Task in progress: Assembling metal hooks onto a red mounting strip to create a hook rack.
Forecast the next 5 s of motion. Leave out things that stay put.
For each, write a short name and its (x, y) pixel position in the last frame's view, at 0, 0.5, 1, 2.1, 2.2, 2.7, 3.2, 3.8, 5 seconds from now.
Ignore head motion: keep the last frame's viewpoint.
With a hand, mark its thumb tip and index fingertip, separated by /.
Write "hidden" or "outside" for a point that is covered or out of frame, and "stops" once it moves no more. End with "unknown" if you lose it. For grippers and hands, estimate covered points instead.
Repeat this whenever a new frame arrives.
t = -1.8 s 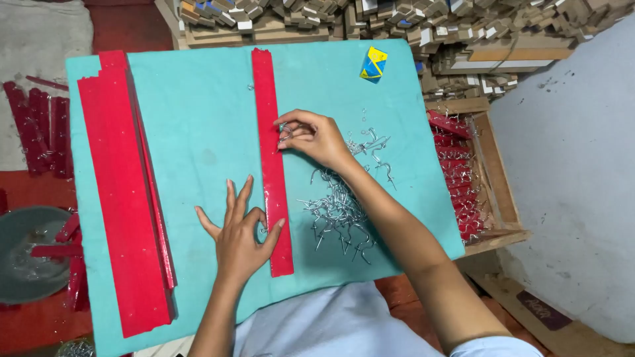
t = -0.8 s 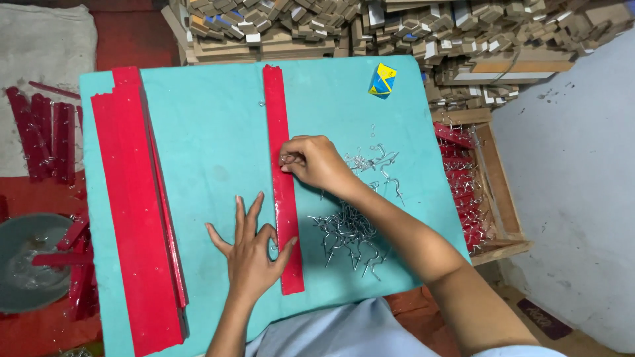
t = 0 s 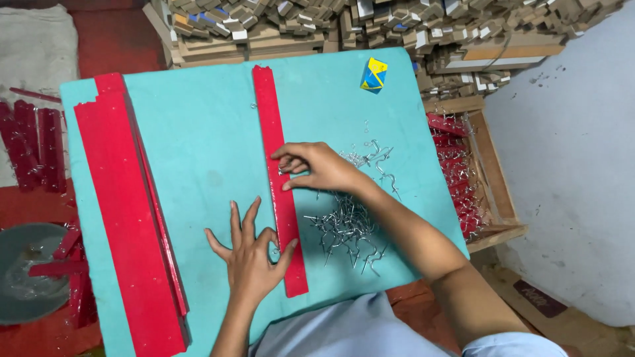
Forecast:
metal screw hook: (284, 170) (292, 184) stops
metal screw hook: hidden hidden (309, 209) (302, 231) (300, 230) (295, 228) (296, 211) stops
metal screw hook: hidden hidden hidden hidden hidden hidden hidden (320, 227) (310, 257)
left hand: (292, 242)/(276, 250) (293, 244)/(278, 249) (295, 247)/(280, 250) (296, 245)/(278, 251) (296, 245)/(277, 251) (296, 247)/(278, 251) (294, 244)/(279, 252) (288, 223)/(276, 228) (290, 240)/(274, 246)
right hand: (284, 192)/(273, 160) (329, 190)/(326, 188) (313, 207)/(309, 193) (304, 225)/(305, 226) (302, 226)/(308, 227) (300, 231)/(302, 225) (308, 204)/(304, 190) (322, 223)/(331, 221) (316, 257)/(304, 252)

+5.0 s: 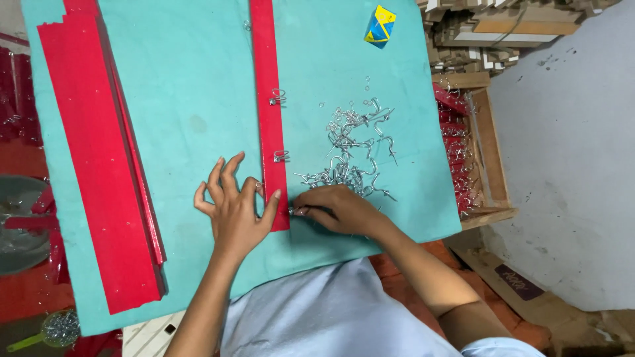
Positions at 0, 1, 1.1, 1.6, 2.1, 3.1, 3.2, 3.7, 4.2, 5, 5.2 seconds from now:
red mounting strip fitted with hooks: (269, 109) (266, 98) (267, 98) (274, 105) (278, 139) stops
metal screw hook: (296, 210) (283, 214) (283, 213) (293, 244) stops
metal screw hook: hidden hidden hidden hidden hidden (342, 101) (338, 105) (338, 103) (324, 127) (283, 61) (280, 64)
left hand: (276, 194)/(258, 199) (277, 189)/(257, 203) (277, 188)/(257, 202) (275, 193)/(260, 208) (284, 222)/(270, 223) (265, 143)/(263, 124) (273, 139)/(269, 121) (324, 137)/(317, 124) (321, 151)/(315, 142) (261, 107)/(250, 97) (268, 106)/(252, 107)
right hand: (303, 213)/(290, 207) (290, 215)/(281, 218) (290, 215)/(283, 218) (303, 220)/(299, 204) (320, 185)/(325, 179) (336, 109)/(346, 106) (335, 104)/(347, 103) (334, 104)/(341, 103) (317, 115)/(322, 107) (284, 64)/(282, 57) (282, 66)/(283, 61)

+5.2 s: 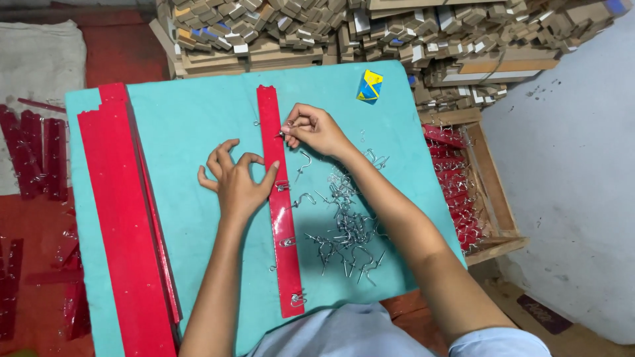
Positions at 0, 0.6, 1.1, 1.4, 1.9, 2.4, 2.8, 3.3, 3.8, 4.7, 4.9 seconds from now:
metal screw hook: (305, 162) (305, 162) (305, 162) (305, 162) (305, 162) (299, 140) (272, 97) (275, 94) (272, 93) (268, 93) (266, 94)
left hand: (274, 167)/(260, 168) (273, 166)/(257, 169) (273, 164)/(257, 169) (274, 165)/(257, 170) (273, 166)/(257, 168) (273, 162)/(257, 157) (273, 145)/(254, 147) stops
right hand: (285, 131)/(286, 127) (277, 128)/(279, 129) (278, 130)/(278, 131) (277, 137)/(276, 139) (295, 150)/(298, 130) (304, 140)/(308, 132) (280, 95)/(278, 85) (280, 94)/(279, 88) (274, 93)/(276, 91) (265, 92)/(270, 93) (266, 94)/(271, 95)

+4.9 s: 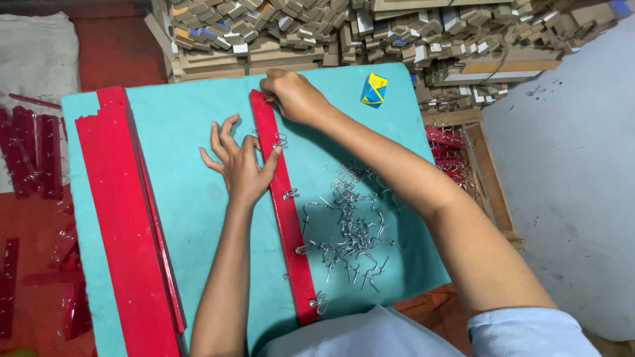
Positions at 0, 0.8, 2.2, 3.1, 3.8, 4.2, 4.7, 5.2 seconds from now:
red mounting strip fitted with hooks: (283, 204) (285, 203) (286, 205) (268, 185) (357, 185) (464, 207) (532, 204) (497, 163)
metal screw hook: (290, 194) (290, 194) (290, 194) (280, 184) (392, 186) (518, 218) (579, 215) hidden
metal screw hook: (303, 249) (303, 249) (303, 249) (307, 237) (421, 271) (503, 269) (562, 235) hidden
metal screw hook: (319, 302) (319, 302) (319, 302) (333, 287) (422, 347) (458, 314) (514, 250) (522, 171)
metal screw hook: (281, 141) (281, 141) (281, 141) (261, 123) (419, 126) (572, 194) outside hidden
metal screw hook: (269, 98) (269, 92) (274, 97) (240, 72) (404, 67) (578, 165) outside hidden
left hand: (276, 152)/(258, 153) (274, 148)/(263, 149) (280, 147)/(267, 154) (241, 132)/(247, 132) (257, 141)/(260, 131) (409, 231)/(413, 221) (479, 252)/(456, 222) (494, 187)/(472, 159)
right hand: (268, 98)/(274, 99) (273, 99)/(277, 97) (255, 60)/(280, 90) (290, 158)/(284, 174) (353, 218)/(355, 206) (455, 225)/(452, 219) (498, 207)/(498, 204) (481, 167)/(477, 169)

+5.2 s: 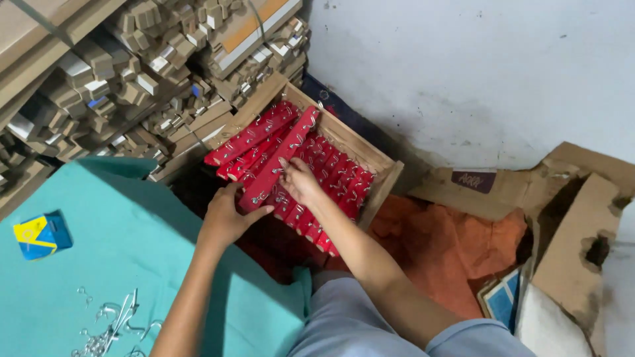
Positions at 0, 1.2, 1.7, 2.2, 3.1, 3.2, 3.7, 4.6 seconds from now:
red mounting strip fitted with hooks: (281, 159) (267, 143) (258, 149) stops
pile of metal hooks: (111, 329) (111, 329) (111, 329) (111, 329) (119, 337) (117, 344) (98, 354) outside
left hand: (271, 209)/(241, 186) (232, 178)/(218, 173) (233, 206)/(239, 192) outside outside outside outside outside
right hand: (282, 161)/(286, 161) (269, 153)/(270, 152) (250, 207)/(244, 211) outside outside/(101, 346) outside/(107, 348) outside outside/(104, 354)

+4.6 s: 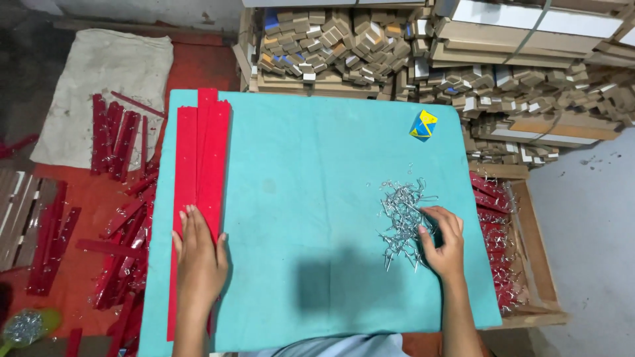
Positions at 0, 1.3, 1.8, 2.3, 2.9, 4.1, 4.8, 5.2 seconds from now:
plain red mounting strip: (213, 188) (293, 182) (303, 194) (318, 196) (328, 203) (345, 213) stops
small metal screw eye: hidden hidden hidden hidden (372, 179) (359, 136) stops
left hand: (223, 235)/(194, 209) (299, 219)/(280, 184) (308, 222)/(296, 197) (320, 224)/(312, 203) (325, 225)/(321, 210) (339, 233)/(337, 228) (344, 234)/(338, 224) (344, 236)/(340, 221)
right hand: (421, 227)/(423, 211) (423, 223)/(424, 208) (422, 221)/(423, 208) (404, 198)/(406, 185) (374, 184)/(373, 178) (360, 139)/(360, 134) (365, 140)/(366, 139) (360, 139)/(364, 142)

